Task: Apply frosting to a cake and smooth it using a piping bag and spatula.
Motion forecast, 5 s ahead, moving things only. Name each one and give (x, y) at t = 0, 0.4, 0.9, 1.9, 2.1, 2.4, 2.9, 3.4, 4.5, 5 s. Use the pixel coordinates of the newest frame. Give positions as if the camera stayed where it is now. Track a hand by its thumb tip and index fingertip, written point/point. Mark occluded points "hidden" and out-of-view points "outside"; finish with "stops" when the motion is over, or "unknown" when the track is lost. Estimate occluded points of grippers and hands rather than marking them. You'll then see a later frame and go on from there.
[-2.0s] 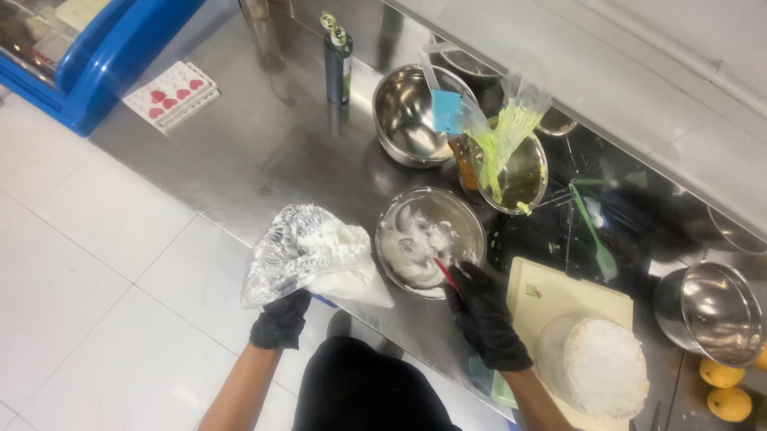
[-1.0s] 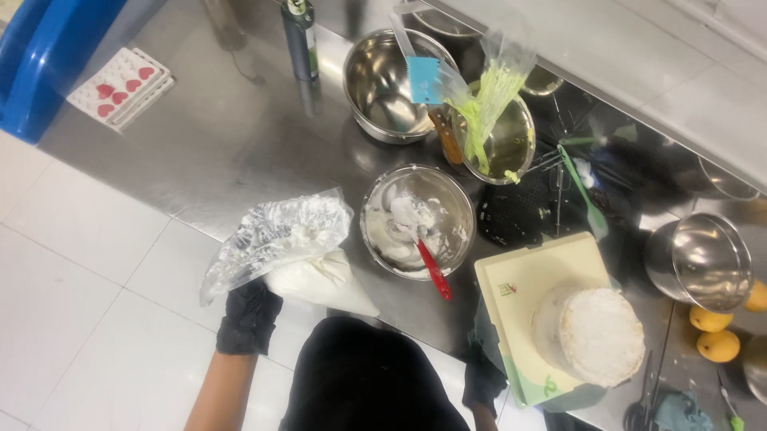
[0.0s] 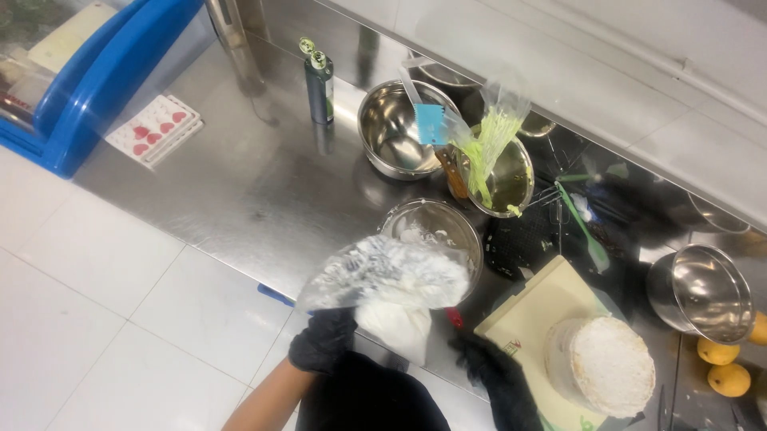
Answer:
piping bag of white frosting: (386, 299) (395, 304) (411, 303) (334, 255) (340, 259) (345, 267) (439, 329) (399, 355) (399, 409) outside
cream and green cutting board: (561, 347) (565, 343) (565, 343) (565, 343) (565, 343) (565, 343) (565, 343) (566, 351) (551, 371) (563, 378)
gray cake turntable: hidden hidden hidden hidden hidden hidden (569, 338) (564, 340) (549, 356) (563, 369)
left hand: (355, 274)/(371, 261) (373, 314)/(380, 273) (381, 287)/(386, 271) (288, 220)/(300, 212) (287, 217)/(296, 229) (283, 215)/(292, 243) (449, 318)/(409, 247) (415, 325)/(418, 287) (386, 354)/(400, 380) outside
right hand: (472, 354)/(458, 340) (485, 334)/(470, 315) (442, 289)/(443, 275) (416, 301)/(406, 281) (417, 299)/(424, 266) (428, 293)/(426, 276) (414, 297)/(411, 281) (387, 354)/(386, 332) (486, 354)/(485, 331) outside

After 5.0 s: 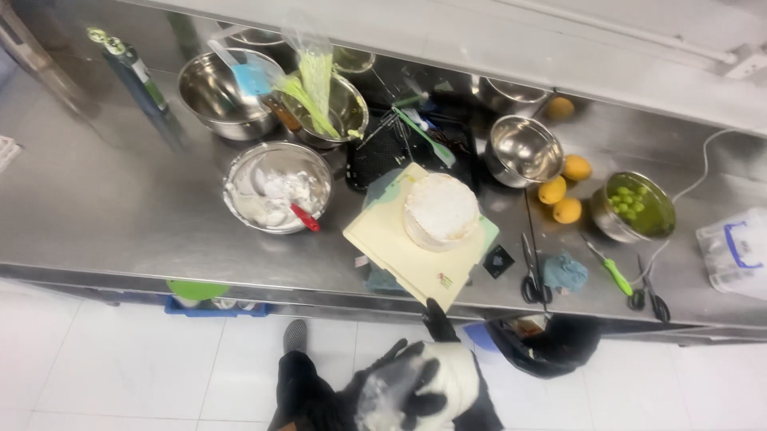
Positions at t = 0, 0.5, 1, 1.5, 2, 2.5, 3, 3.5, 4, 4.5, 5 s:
piping bag of white frosting: (431, 383) (347, 353) (326, 276) (501, 361) (527, 327) (551, 295) (538, 314) (539, 319) (534, 323) (515, 299) (508, 295)
round white frosted cake: (441, 211) (433, 217) (447, 228) (440, 224) (440, 224) (440, 223) (440, 225) (439, 224) (444, 222) (437, 225) (433, 226)
cream and green cutting board: (419, 237) (414, 243) (430, 254) (425, 244) (425, 244) (423, 243) (417, 234) (411, 230) (416, 232) (414, 230) (419, 223)
left hand: (314, 347)/(418, 348) (326, 312)/(335, 303) (273, 209)/(290, 217) (479, 296)/(473, 276) (473, 325)/(445, 320) (402, 308)/(409, 305) (366, 294)/(379, 296) (354, 281)/(360, 278) (367, 275)/(373, 279) (362, 277)/(390, 286) (338, 271)/(367, 268)
right hand: (400, 392)/(390, 369) (395, 417)/(377, 406) (404, 305)/(414, 291) (478, 393)/(477, 373) unknown

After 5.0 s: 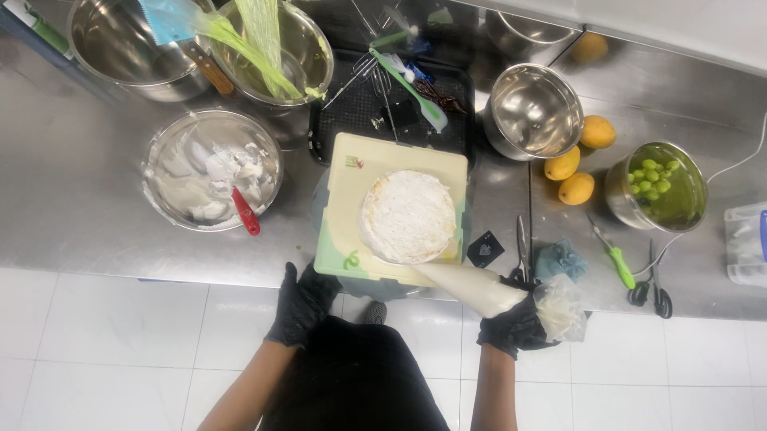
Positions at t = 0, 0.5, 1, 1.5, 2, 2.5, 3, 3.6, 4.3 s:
piping bag of white frosting: (491, 292) (491, 286) (497, 279) (498, 296) (495, 293) (501, 282) (525, 328) (487, 310) (492, 298)
cream and green cutting board: (392, 210) (401, 220) (396, 228) (387, 222) (400, 220) (399, 228) (392, 229) stops
left hand: (293, 264)/(330, 258) (280, 248)/(320, 241) (280, 242)/(321, 235) (279, 241)/(324, 238) (272, 239)/(317, 229) (286, 247)/(324, 247) (347, 336)/(351, 324) (397, 355)/(411, 341) (323, 273)/(334, 260)
right hand: (503, 281)/(517, 277) (483, 281)/(512, 274) (498, 276)/(522, 267) (541, 286)/(549, 273) (539, 284)/(547, 276) (531, 276)/(538, 272) (580, 315)/(551, 304) (522, 297)/(511, 281) (548, 284)/(531, 278)

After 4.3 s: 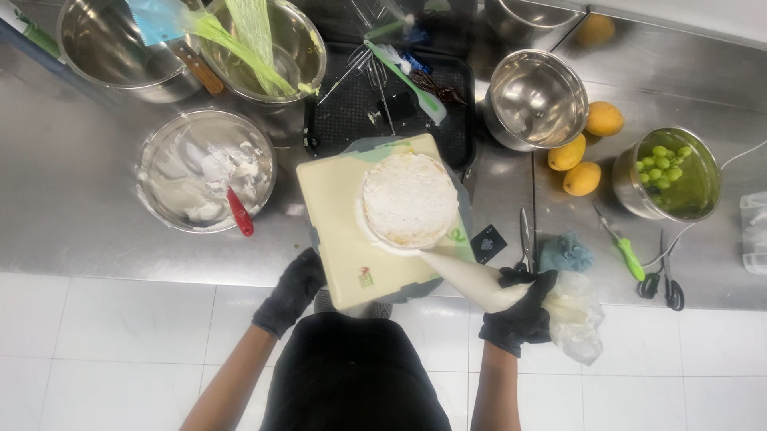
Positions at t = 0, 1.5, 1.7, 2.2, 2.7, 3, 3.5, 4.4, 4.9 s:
piping bag of white frosting: (494, 290) (511, 273) (508, 285) (536, 375) (509, 301) (492, 294) (499, 287) (511, 269) (512, 275)
round white frosted cake: (409, 202) (407, 198) (410, 206) (408, 209) (410, 205) (408, 205) (398, 213) (403, 199) (404, 208)
left hand: (321, 269)/(332, 255) (293, 248)/(322, 251) (287, 246)/(319, 246) (307, 250)/(342, 251) (357, 275)/(375, 264) (352, 271)/(373, 264) (274, 241)/(311, 234) (286, 242)/(327, 240) (297, 245)/(340, 254)
right hand: (550, 274)/(533, 268) (571, 270)/(566, 256) (581, 275)/(571, 257) (611, 328)/(576, 293) (548, 298)/(547, 269) (543, 279)/(524, 269) (554, 263)/(567, 267) (574, 248)/(557, 240) (570, 254)/(565, 246)

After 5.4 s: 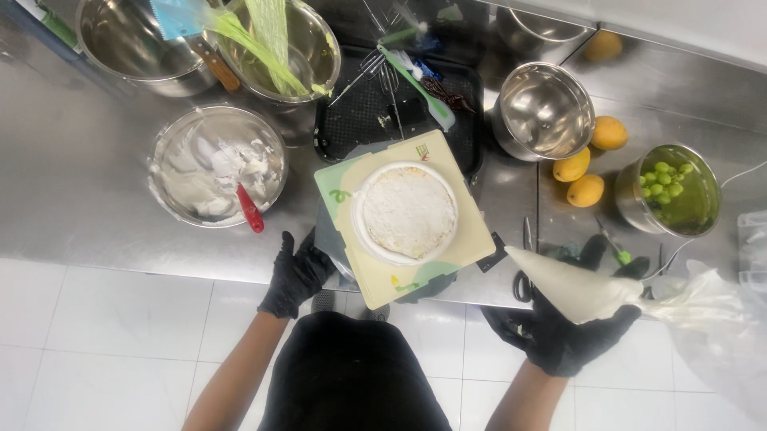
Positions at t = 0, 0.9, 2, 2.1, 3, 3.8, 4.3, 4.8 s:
piping bag of white frosting: (593, 293) (453, 252) (515, 235) (513, 236) (485, 222) (490, 171) (506, 151) (574, 206)
round white frosted cake: (406, 213) (413, 209) (423, 213) (421, 216) (410, 206) (415, 204) (418, 219) (408, 218)
cream and green cutting board: (405, 219) (413, 217) (391, 221) (390, 220) (407, 226) (391, 228) (397, 220) (405, 219)
left hand: (289, 230)/(329, 226) (334, 265)/(364, 271) (319, 259)/(349, 254) (319, 255)/(349, 254) (297, 246)/(331, 243) (311, 250)/(349, 252) (319, 259)/(354, 261) (298, 252)/(335, 249)
right hand: (615, 292)/(586, 245) (495, 212)/(463, 229) (545, 195)/(531, 201) (545, 196)/(527, 203) (523, 179)/(492, 180) (464, 180)/(481, 163) (498, 159)/(503, 148) (581, 181)/(570, 148)

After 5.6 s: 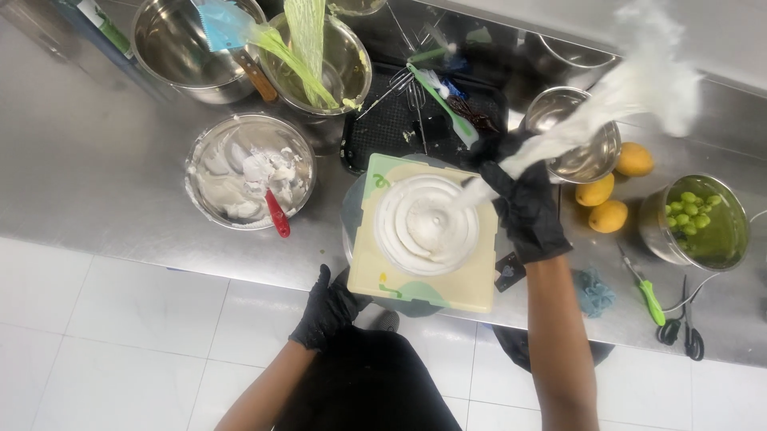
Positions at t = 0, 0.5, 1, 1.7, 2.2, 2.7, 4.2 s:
piping bag of white frosting: (539, 146) (471, 173) (573, 175) (580, 91) (451, 135) stops
round white frosted cake: (427, 224) (420, 223) (425, 221) (427, 219) (423, 227) (422, 216) (392, 207)
cream and green cutting board: (423, 233) (422, 238) (422, 241) (422, 244) (410, 247) (406, 238) (384, 232)
gray cake turntable: (421, 236) (419, 235) (421, 237) (418, 236) (416, 240) (411, 236) (393, 233)
crumpled blue cloth: (593, 293) (593, 293) (593, 293) (593, 293) (593, 293) (593, 293) (581, 313)
long metal icing spatula: hidden hidden hidden hidden (490, 234) (489, 236) (586, 276)
left hand: (325, 264)/(363, 264) (328, 262)/(363, 264) (330, 267)/(369, 269) (325, 269)/(364, 269) (311, 268)/(349, 267) (380, 304)/(372, 272) (556, 312)/(556, 293)
right hand: (488, 159)/(491, 147) (464, 209)/(458, 191) (521, 175)/(521, 151) (538, 119)/(542, 105) (519, 194)/(513, 187) (490, 247)/(489, 237) (534, 340)/(541, 329)

